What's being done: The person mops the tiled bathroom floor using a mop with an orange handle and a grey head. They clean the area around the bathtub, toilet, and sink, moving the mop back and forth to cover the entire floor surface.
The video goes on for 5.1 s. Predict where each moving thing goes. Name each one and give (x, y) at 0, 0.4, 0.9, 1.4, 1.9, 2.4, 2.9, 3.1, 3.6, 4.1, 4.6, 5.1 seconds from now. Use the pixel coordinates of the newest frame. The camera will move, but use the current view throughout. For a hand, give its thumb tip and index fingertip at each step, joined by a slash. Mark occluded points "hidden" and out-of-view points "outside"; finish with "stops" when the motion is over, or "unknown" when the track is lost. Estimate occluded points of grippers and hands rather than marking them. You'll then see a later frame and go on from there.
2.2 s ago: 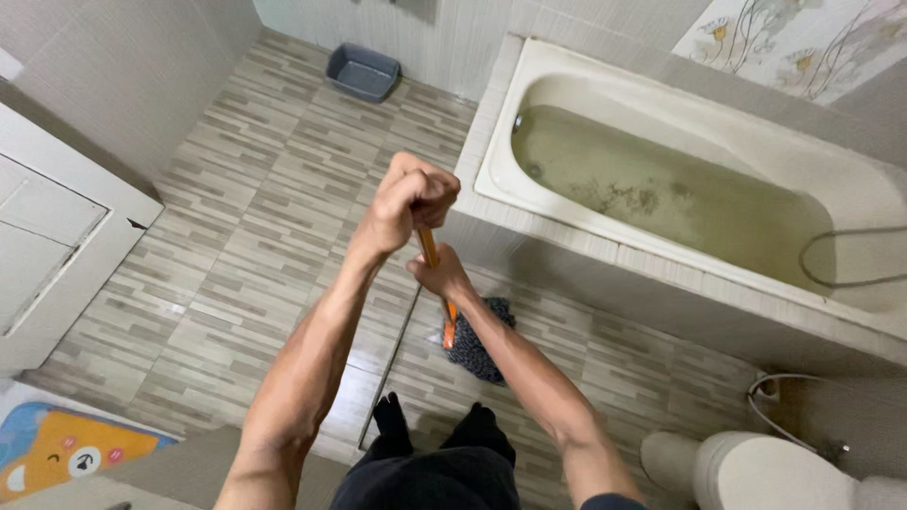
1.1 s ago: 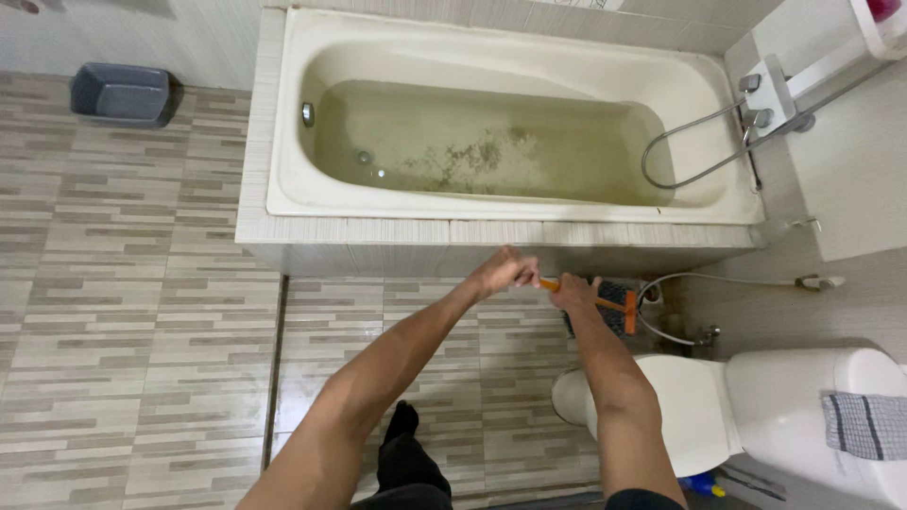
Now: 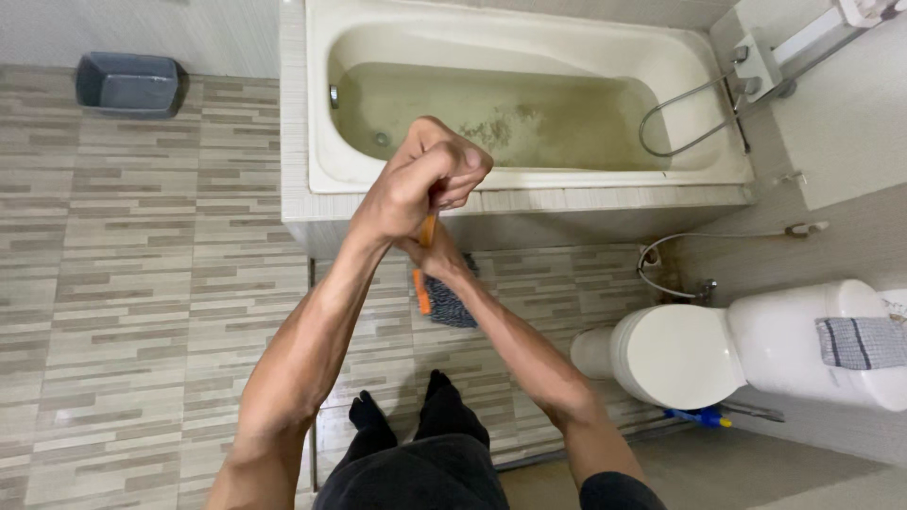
mop with orange handle and grey head: (428, 292) (376, 321) (541, 274) (672, 263) (651, 289) (458, 371) (261, 458) (315, 453) (547, 436) (611, 417) (461, 449) (395, 484)
left hand: (461, 160)/(423, 188) (504, 196)/(459, 236) (763, 150)/(696, 171) (689, 210)/(672, 228) (579, 242)/(557, 263) (357, 234)/(335, 274) (350, 301)/(274, 363) (460, 315)/(367, 356) (670, 337)/(609, 336) (538, 315)/(533, 331) (301, 318)/(245, 368) (265, 347)/(177, 408)
right hand: (393, 236)/(404, 229) (350, 268)/(354, 253) (531, 240)/(529, 224) (638, 255)/(637, 252) (562, 285)/(576, 283) (387, 291)/(410, 299) (268, 346)/(271, 339) (329, 336)/(339, 345) (526, 334)/(531, 345) (525, 350)/(538, 344) (345, 347)/(362, 351) (308, 361)/(326, 375)

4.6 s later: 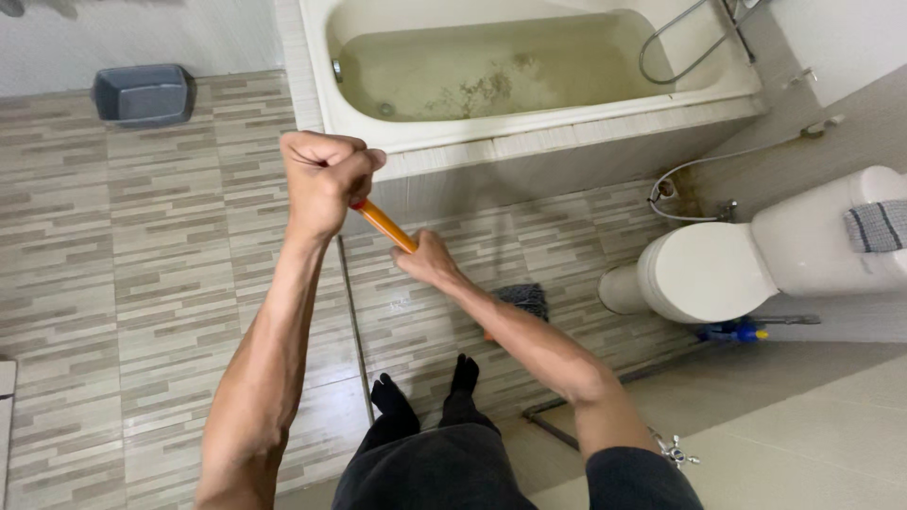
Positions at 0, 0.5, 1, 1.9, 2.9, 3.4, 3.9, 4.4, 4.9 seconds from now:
mop with orange handle and grey head: (513, 300) (461, 327) (607, 292) (651, 283) (301, 341) (447, 330) (507, 339) (483, 353) (194, 359)
left hand: (374, 154)/(338, 194) (356, 158)/(299, 204) (605, 191)/(580, 203) (546, 196)/(536, 205) (153, 143)/(103, 194) (370, 156)/(337, 187) (463, 239)/(447, 248) (330, 234)/(312, 249) (4, 184)/outside
right hand: (395, 251)/(410, 255) (367, 262)/(384, 271) (555, 252)/(570, 246) (549, 255)/(560, 251) (242, 263)/(266, 274) (409, 260)/(420, 267) (480, 287)/(494, 280) (380, 296)/(398, 291) (182, 261)/(205, 268)

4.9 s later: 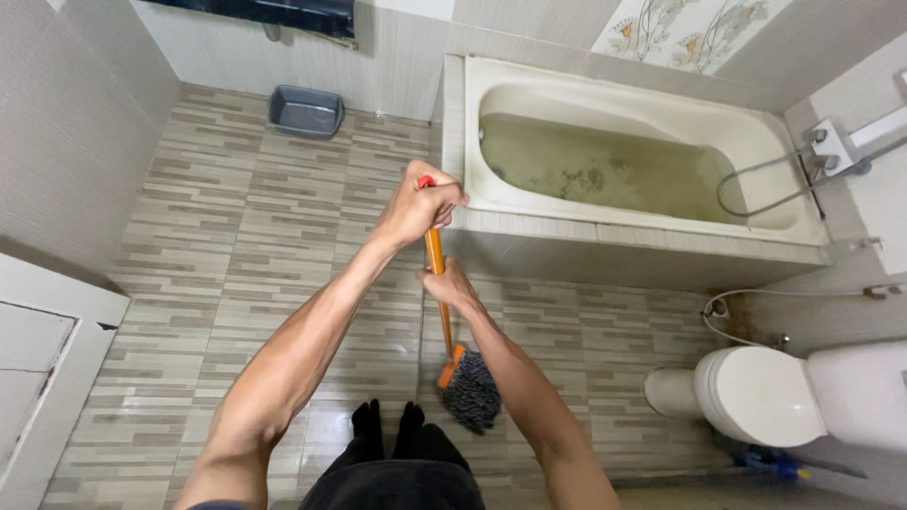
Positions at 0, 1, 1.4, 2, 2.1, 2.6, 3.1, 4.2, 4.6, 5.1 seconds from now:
mop with orange handle and grey head: (451, 354) (469, 404) (479, 397) (468, 316) (461, 313) (454, 350) (439, 364) (454, 312) (465, 379) (461, 367)
left hand: (460, 197)/(435, 214) (470, 234)/(446, 249) (462, 211)/(434, 230) (464, 206)/(436, 236) (457, 202)/(432, 232) (443, 146)/(430, 172) (457, 149)/(438, 170) (514, 155)/(484, 181) (478, 195)/(456, 209) (477, 169)/(450, 188)
right hand: (419, 271)/(431, 282) (447, 332)/(451, 333) (440, 308)/(447, 314) (426, 247)/(438, 252) (421, 249)/(436, 248) (424, 266)/(427, 272) (427, 273)/(428, 282) (447, 250)/(454, 257) (446, 300)/(449, 308) (445, 287)/(449, 296)

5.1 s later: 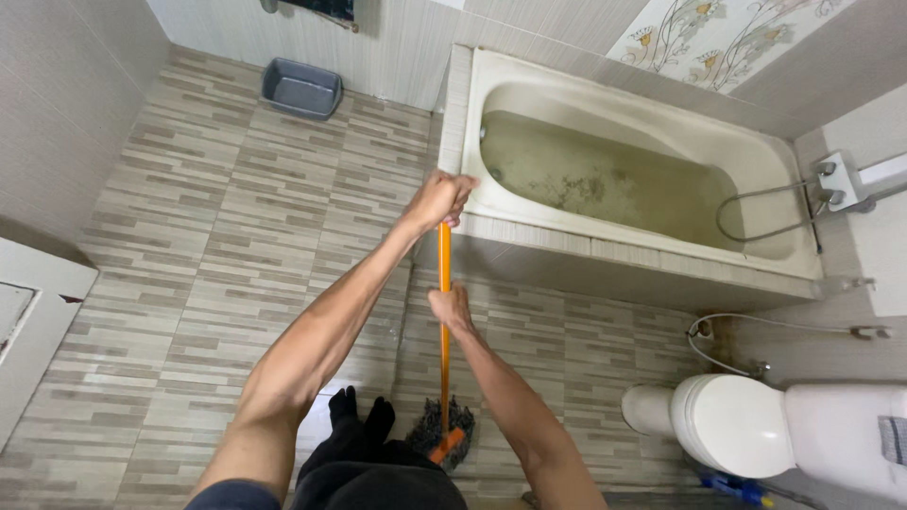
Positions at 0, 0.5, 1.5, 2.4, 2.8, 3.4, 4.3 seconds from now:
mop with orange handle and grey head: (445, 382) (437, 258) (632, 238) (731, 272) (665, 257) (482, 241) (689, 285)
left hand: (476, 179)/(446, 198) (478, 70)/(441, 111) (764, 114)/(713, 137) (696, 215)/(677, 234) (621, 128)/(590, 158) (519, 73)/(481, 118) (881, 187)/(828, 200)
right hand: (433, 291)/(437, 301) (416, 184)/(421, 200) (600, 195)/(601, 209) (652, 255)/(657, 255) (568, 218)/(572, 229) (422, 190)/(442, 214) (652, 246)/(649, 243)

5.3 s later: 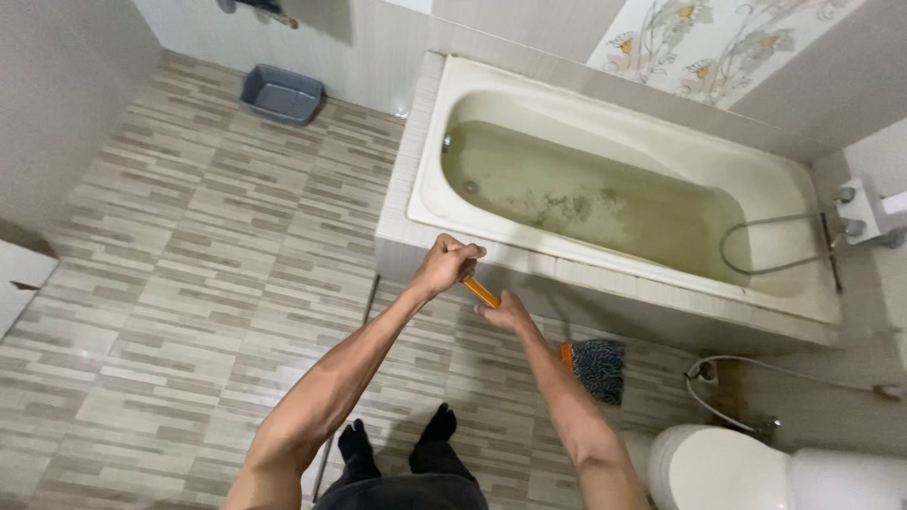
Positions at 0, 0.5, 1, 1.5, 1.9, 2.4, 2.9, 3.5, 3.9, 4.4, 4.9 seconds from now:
mop with orange handle and grey head: (570, 357) (377, 363) (394, 342) (580, 341) (666, 352) (655, 344) (499, 294) (592, 282) (737, 320) (795, 347) (697, 338)
left hand: (480, 249)/(455, 272) (354, 204)/(320, 249) (534, 210)/(479, 236) (829, 241)/(761, 254) (733, 266)/(698, 283) (573, 219)/(551, 243) (500, 138)/(465, 185) (760, 140)/(704, 181) (889, 240)/(838, 262) (747, 277)/(728, 298) (657, 214)/(617, 244)
right hand: (475, 308)/(497, 302) (335, 292)/(366, 299) (408, 282)/(407, 266) (588, 291)/(587, 289) (641, 314)/(645, 310) (555, 297)/(568, 291) (440, 247)/(461, 257) (537, 242)/(547, 249) (702, 283)/(704, 261) (690, 323)/(705, 335) (577, 295)/(591, 303)

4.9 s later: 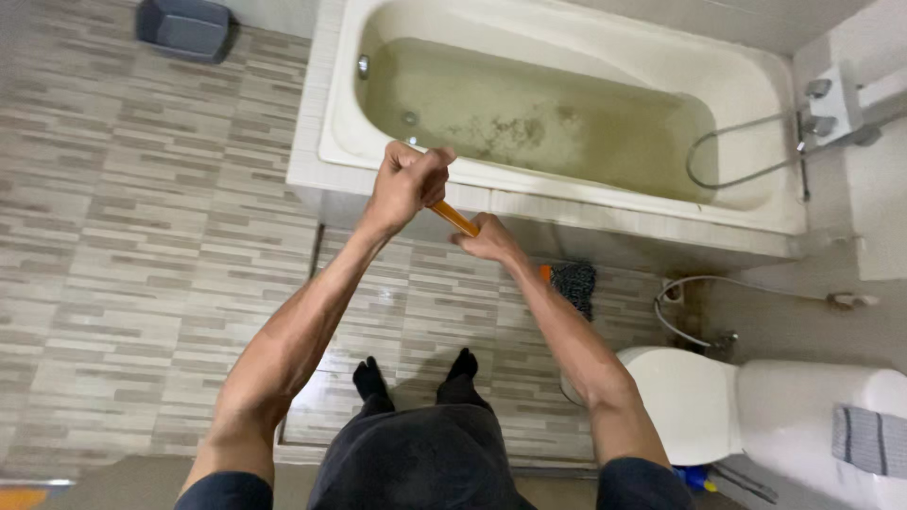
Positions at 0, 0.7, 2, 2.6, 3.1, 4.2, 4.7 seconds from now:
mop with orange handle and grey head: (548, 276) (277, 341) (734, 331) (556, 316) (339, 329) (500, 408) (368, 383)
left hand: (447, 151)/(407, 192) (365, 171)/(297, 217) (681, 250)/(657, 263) (455, 170)/(423, 195) (255, 127)/(220, 185) (483, 273)/(440, 290) (103, 211)/(70, 250)
right hand: (453, 241)/(470, 248) (289, 260)/(284, 252) (636, 296)/(646, 296) (466, 256)/(481, 248) (290, 257)/(320, 264) (490, 320)/(500, 318) (286, 291)/(300, 293)

